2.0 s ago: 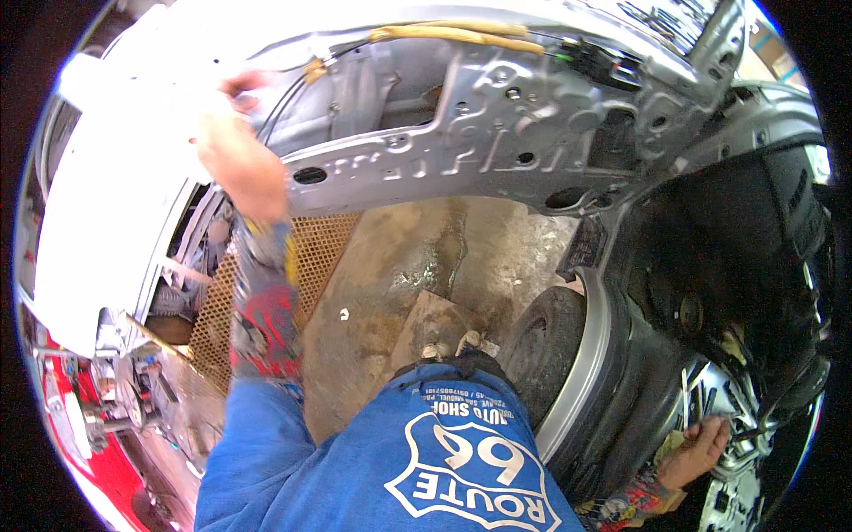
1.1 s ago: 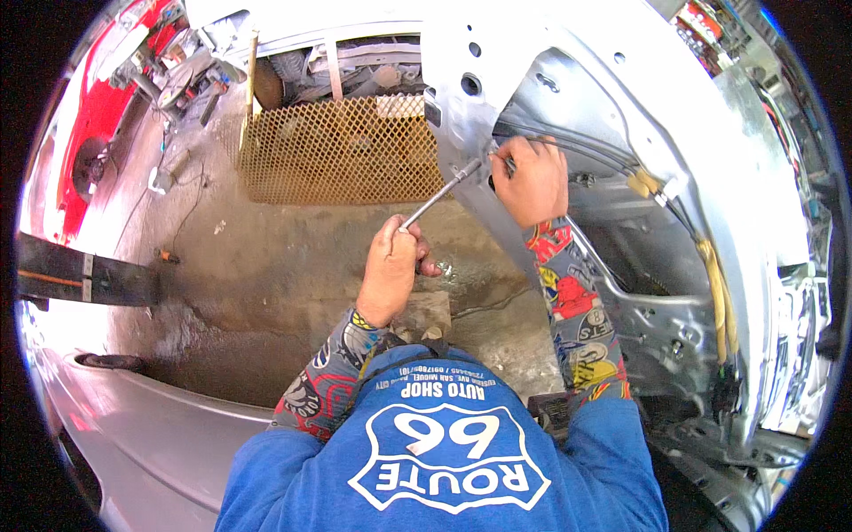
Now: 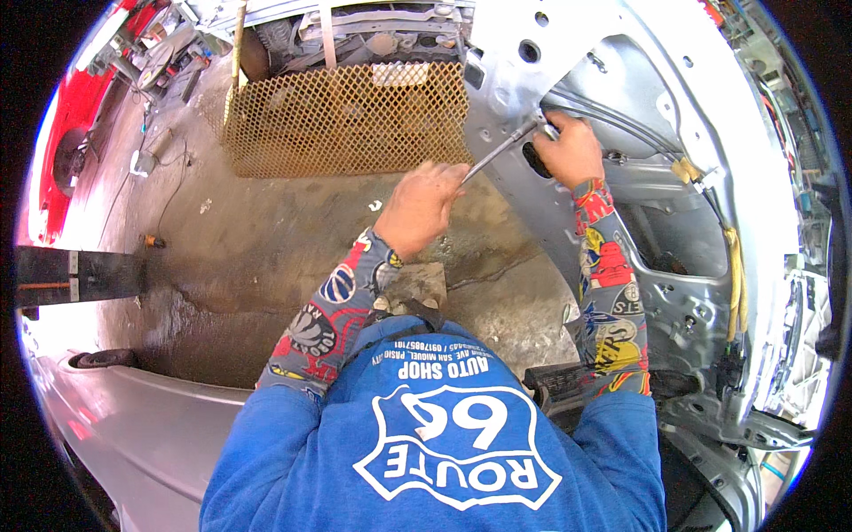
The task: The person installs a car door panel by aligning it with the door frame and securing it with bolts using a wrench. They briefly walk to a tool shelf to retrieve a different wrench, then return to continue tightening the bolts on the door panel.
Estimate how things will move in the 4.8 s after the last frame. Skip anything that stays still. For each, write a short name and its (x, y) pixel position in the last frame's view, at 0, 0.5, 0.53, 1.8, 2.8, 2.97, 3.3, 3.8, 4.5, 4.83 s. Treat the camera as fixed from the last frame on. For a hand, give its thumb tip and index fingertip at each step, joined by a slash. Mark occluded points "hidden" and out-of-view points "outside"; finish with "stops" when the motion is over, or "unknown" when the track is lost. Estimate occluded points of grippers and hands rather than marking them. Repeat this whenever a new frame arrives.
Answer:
L-shaped metal socket wrench: (493, 154) (490, 154) (490, 155) (482, 162) (493, 190) (522, 230) (576, 258) (595, 255) stops
left hand: (461, 185)/(469, 164) (462, 154)/(459, 144) (459, 151)/(457, 144) (445, 165)/(469, 177) (471, 199)/(492, 197) (507, 247)/(521, 243) (573, 271)/(576, 269) (587, 262)/(594, 266) stops
right hand: (538, 134)/(546, 117) (538, 123)/(547, 115) (538, 123)/(546, 115) (513, 139)/(519, 129) (551, 131)/(549, 102) (635, 194)/(627, 170) (655, 239)/(651, 217) (641, 228)/(634, 218) (637, 219)/(630, 204) (634, 220)/(630, 204)

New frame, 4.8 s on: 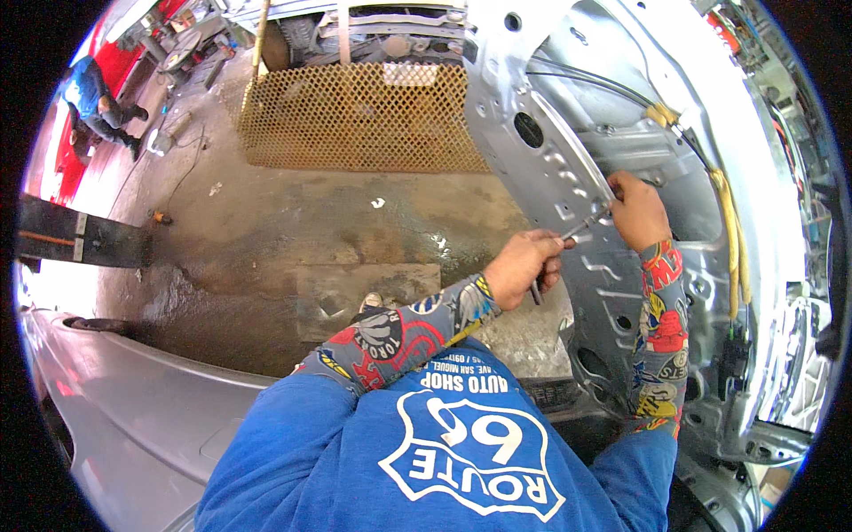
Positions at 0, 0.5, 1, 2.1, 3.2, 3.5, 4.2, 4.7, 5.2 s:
L-shaped metal socket wrench: (572, 233) (575, 238) (575, 238) (575, 234) (578, 235) (562, 241) (562, 253) (562, 257) (558, 233)
left hand: (560, 239)/(571, 248) (569, 245)/(578, 252) (571, 250)/(570, 257) (566, 250)/(571, 253) (565, 258)/(572, 226) (533, 220)/(510, 194) (554, 315)/(561, 273) (529, 269)/(536, 217) (534, 281)/(543, 261)
right hand: (615, 200)/(612, 185) (619, 208)/(617, 190) (620, 210)/(618, 193) (621, 210)/(618, 192) (598, 222)/(584, 224) (598, 219)/(587, 216) (610, 216)/(592, 209) (615, 209)/(596, 199) (611, 210)/(592, 200)

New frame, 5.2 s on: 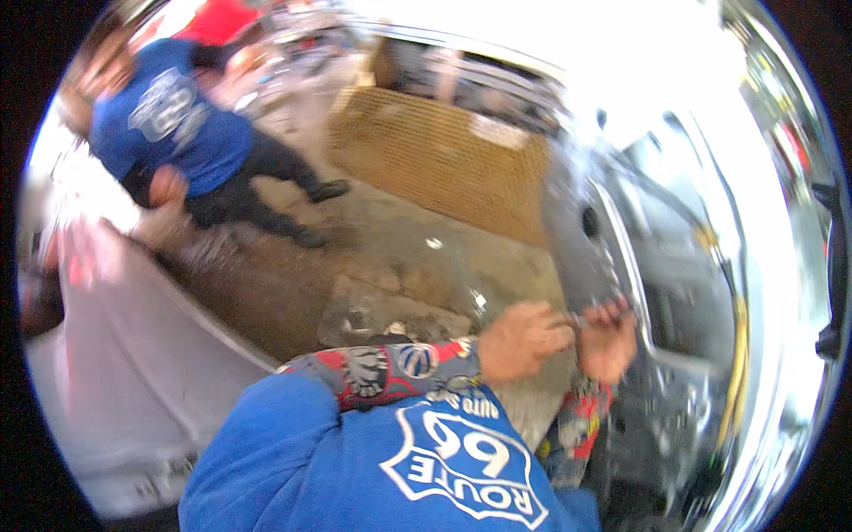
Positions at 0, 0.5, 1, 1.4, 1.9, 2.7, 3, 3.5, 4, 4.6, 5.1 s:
L-shaped metal socket wrench: (583, 319) (576, 332) (573, 335) (570, 328) (576, 335) (570, 337) (586, 336) (588, 331) (594, 323) (588, 334) (587, 328)
left hand: (548, 355)/(563, 340) (546, 373)/(555, 361) (554, 338)/(558, 345) (554, 359)/(571, 339) (541, 349)/(559, 324) (549, 376)/(559, 353) (566, 361)/(563, 351) (571, 328)/(556, 357) (570, 336)/(568, 324) (575, 332)/(569, 368) (568, 361)/(562, 352)

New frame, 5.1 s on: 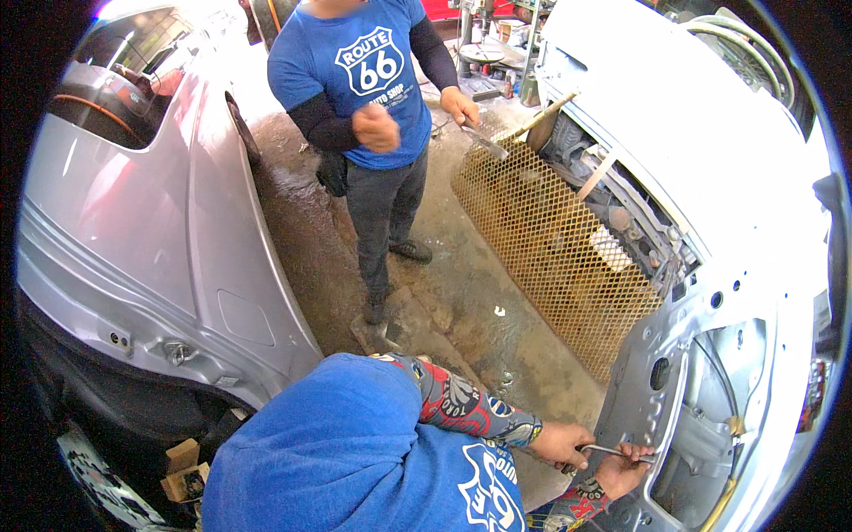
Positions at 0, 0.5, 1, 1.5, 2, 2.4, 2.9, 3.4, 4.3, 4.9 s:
L-shaped metal socket wrench: (607, 451) (618, 457) (613, 457) (616, 455) (616, 447) (617, 418) (629, 360) (643, 340) (608, 502) (607, 519)
left hand: (578, 470)/(576, 460) (611, 453)/(596, 473) (612, 461)/(591, 461) (608, 461)/(591, 460) (600, 447)/(577, 451) (603, 420)/(580, 435) (616, 368)/(597, 383) (625, 344)/(605, 359) (595, 498)/(574, 500) (594, 518)/(575, 519)
right hand: (654, 460)/(652, 451) (653, 465)/(646, 454) (654, 465)/(651, 453) (653, 464)/(652, 450) (652, 458)/(647, 448) (648, 457)/(642, 441) (675, 384)/(687, 375) (680, 361)/(689, 356) (638, 527)/(633, 515) (639, 525)/(628, 524)

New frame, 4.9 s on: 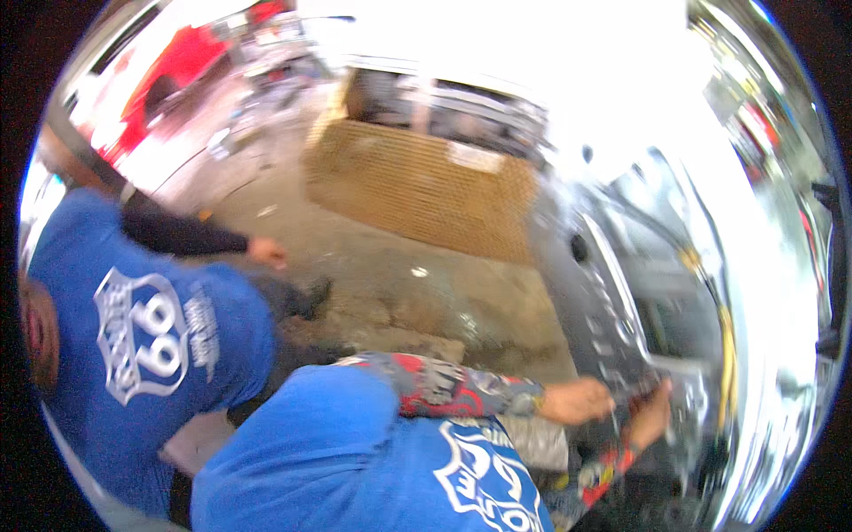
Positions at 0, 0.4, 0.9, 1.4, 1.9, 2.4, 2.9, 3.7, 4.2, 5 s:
L-shaped metal socket wrench: (626, 396) (620, 383) (620, 400) (622, 407) (629, 402) (631, 401) (623, 403) (628, 390) (623, 392) (607, 405)
left hand: (610, 407)/(595, 415) (601, 400)/(585, 414) (614, 416)/(602, 429) (622, 406)/(606, 405) (599, 436)/(605, 425) (599, 385)/(588, 414) (592, 434)/(594, 420) (597, 422)/(618, 391) (585, 422)/(586, 407) (583, 416)/(584, 398)
right hand: (662, 380)/(651, 384) (664, 372)/(645, 372) (664, 375)/(646, 377) (660, 381)/(647, 376) (663, 380)/(651, 366) (661, 376)/(644, 377) (659, 378)/(644, 374) (662, 369)/(650, 359) (664, 379)/(651, 371) (651, 383)/(644, 369)

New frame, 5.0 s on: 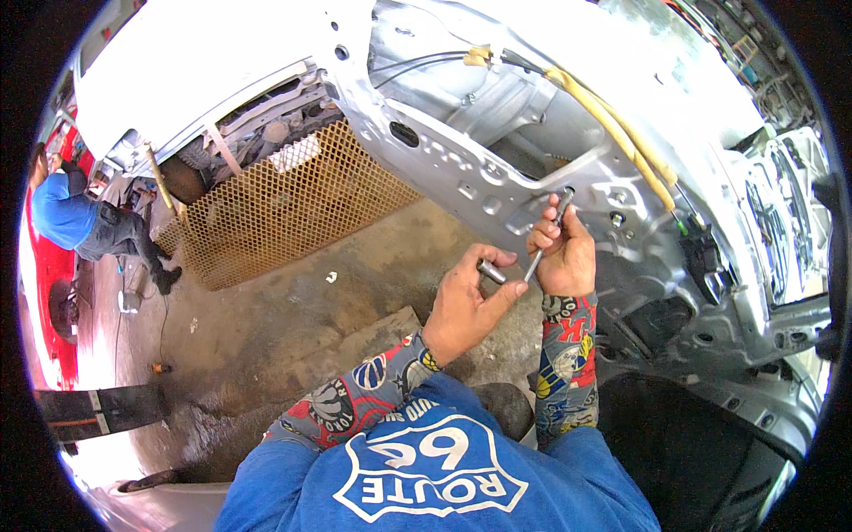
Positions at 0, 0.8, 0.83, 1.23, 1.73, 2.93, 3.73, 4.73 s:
L-shaped metal socket wrench: (538, 255) (554, 234) (551, 233) (507, 274) (585, 258) (604, 281) (577, 264) (586, 261)
left hand: (516, 282)/(504, 265) (544, 233)/(548, 270) (543, 235)/(548, 273) (470, 301)/(486, 303) (537, 261)/(549, 281) (549, 304)/(567, 342) (562, 312)/(564, 322) (571, 287)/(582, 282)
right hand: (573, 204)/(552, 196) (585, 199)/(571, 195) (585, 197)/(572, 193) (566, 219)/(544, 209) (620, 210)/(597, 201) (626, 219)/(598, 208) (614, 215)/(589, 204) (614, 213)/(596, 208)

